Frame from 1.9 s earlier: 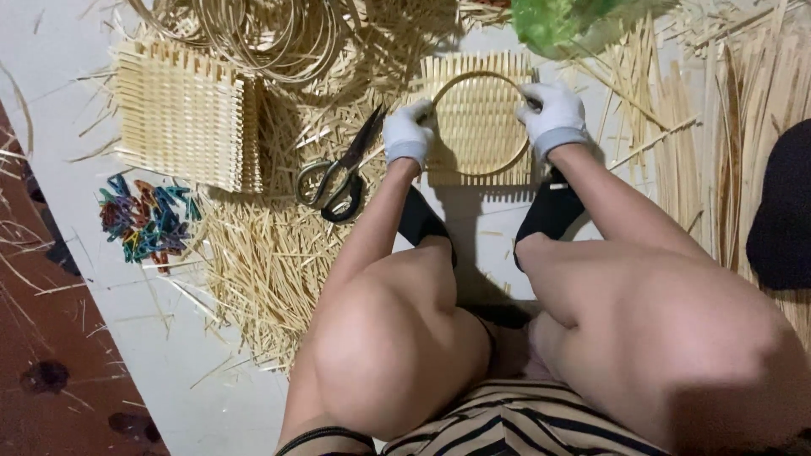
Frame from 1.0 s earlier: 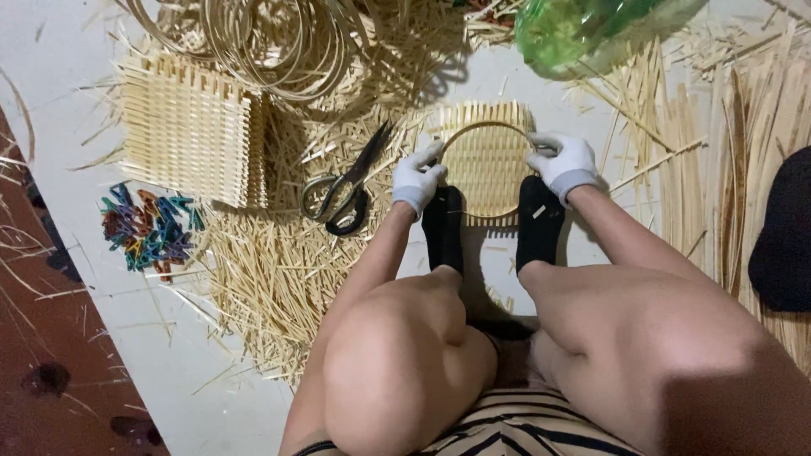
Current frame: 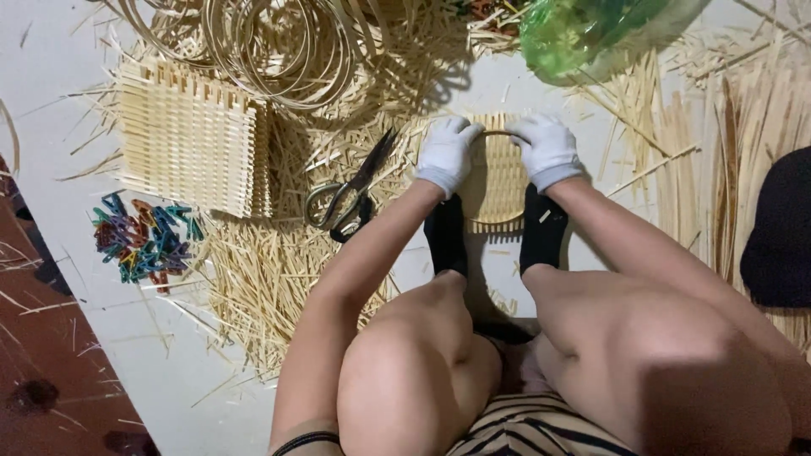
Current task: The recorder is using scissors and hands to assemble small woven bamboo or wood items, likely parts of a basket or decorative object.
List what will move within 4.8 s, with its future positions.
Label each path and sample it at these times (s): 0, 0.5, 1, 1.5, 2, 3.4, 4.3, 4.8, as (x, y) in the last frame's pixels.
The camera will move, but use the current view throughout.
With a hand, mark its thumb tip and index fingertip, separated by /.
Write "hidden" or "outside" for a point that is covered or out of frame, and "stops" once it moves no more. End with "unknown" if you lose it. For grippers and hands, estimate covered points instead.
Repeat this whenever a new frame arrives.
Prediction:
round bamboo hoop: (494, 177) (490, 179) (480, 168) (482, 171) (485, 179) (488, 167) stops
woven bamboo mat: (494, 174) (491, 166) (487, 147) (497, 150) (506, 169) (505, 134) (499, 147) (508, 149)
left hand: (470, 143)/(478, 130) (475, 141)/(480, 128) (464, 125)/(470, 119) (466, 129)/(467, 121) (492, 223)/(496, 235) (467, 130)/(458, 128) (469, 125)/(472, 124) (456, 140)/(454, 139)
right hand: (509, 140)/(504, 128) (496, 133)/(506, 121) (484, 112)/(492, 123) (486, 117)/(493, 130) (420, 167)/(428, 144) (501, 128)/(500, 117) (492, 108)/(499, 125) (498, 108)/(501, 123)

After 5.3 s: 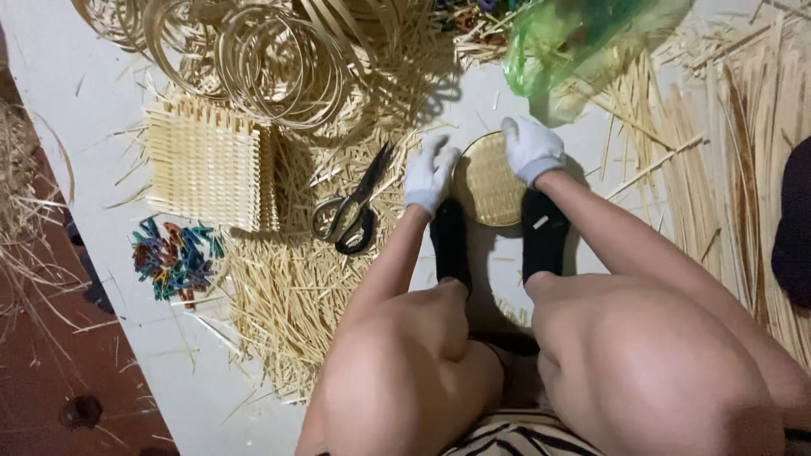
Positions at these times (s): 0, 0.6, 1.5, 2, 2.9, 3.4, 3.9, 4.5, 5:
round bamboo hoop: (494, 179) (481, 138) (489, 141) (501, 131) (486, 157) (472, 145) (481, 138) (469, 156) (475, 164)
woven bamboo mat: (493, 180) (480, 136) (489, 138) (501, 124) (486, 157) (472, 145) (481, 138) (469, 156) (471, 168)
round wooden mold with block handle: hidden (478, 116) (483, 118) (501, 109) hidden hidden hidden hidden (492, 144)
left hand: (455, 152)/(448, 142) (466, 158)/(469, 125) (474, 149)/(473, 133) (469, 150)/(459, 125) (427, 155)/(439, 149) (418, 160)/(424, 142) (432, 165)/(425, 144) (430, 171)/(430, 153) (431, 171)/(432, 150)
right hand: (508, 116)/(511, 127) (489, 152)/(489, 127) (501, 137)/(506, 126) (530, 126)/(536, 112) (551, 119)/(531, 130) (529, 150)/(539, 135) (535, 147)/(542, 135) (518, 165)/(501, 140) (508, 189)/(503, 163)

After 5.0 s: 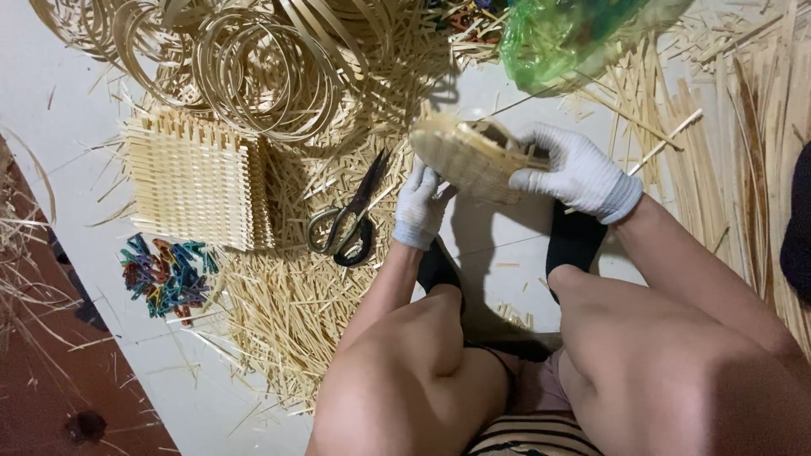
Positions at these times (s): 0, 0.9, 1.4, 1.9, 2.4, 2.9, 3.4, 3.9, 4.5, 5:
round bamboo hoop: (476, 158) (494, 146) (495, 160) (505, 161) (480, 130) (481, 140) (485, 153) (483, 162) (471, 176) (471, 176)
woven bamboo mat: (473, 162) (494, 146) (495, 160) (505, 161) (480, 130) (481, 140) (485, 153) (483, 162) (471, 176) (471, 176)
round wooden mold with block handle: (494, 137) (493, 147) (489, 160) (497, 160) (475, 131) (473, 144) (476, 153) (474, 163) (468, 177) (468, 177)
large black scissors: (351, 212) (351, 212) (351, 212) (351, 212) (351, 212) (351, 212) (351, 212) (351, 212) (375, 215) (296, 222)
short loose bamboo strip: (520, 101) (520, 101) (520, 101) (487, 106) (418, 157) (335, 187) (319, 295) hidden hidden hidden
left hand: (431, 166)/(431, 143) (493, 196)/(493, 190) (441, 193)/(447, 182) (471, 134)/(458, 127) (417, 165)/(421, 149) (382, 177)/(394, 164) (376, 191)/(371, 176) (286, 311)/(248, 321) (376, 249)/(354, 240) (326, 285)/(299, 275)
right hand: (512, 185)/(506, 157) (514, 185)/(517, 165) (487, 186)/(496, 136) (486, 188)/(486, 137) (458, 159)/(461, 98) (456, 162)/(459, 113) (472, 184)/(472, 133) (460, 183)/(468, 126) (615, 435)/(624, 326) (523, 177)/(503, 153)

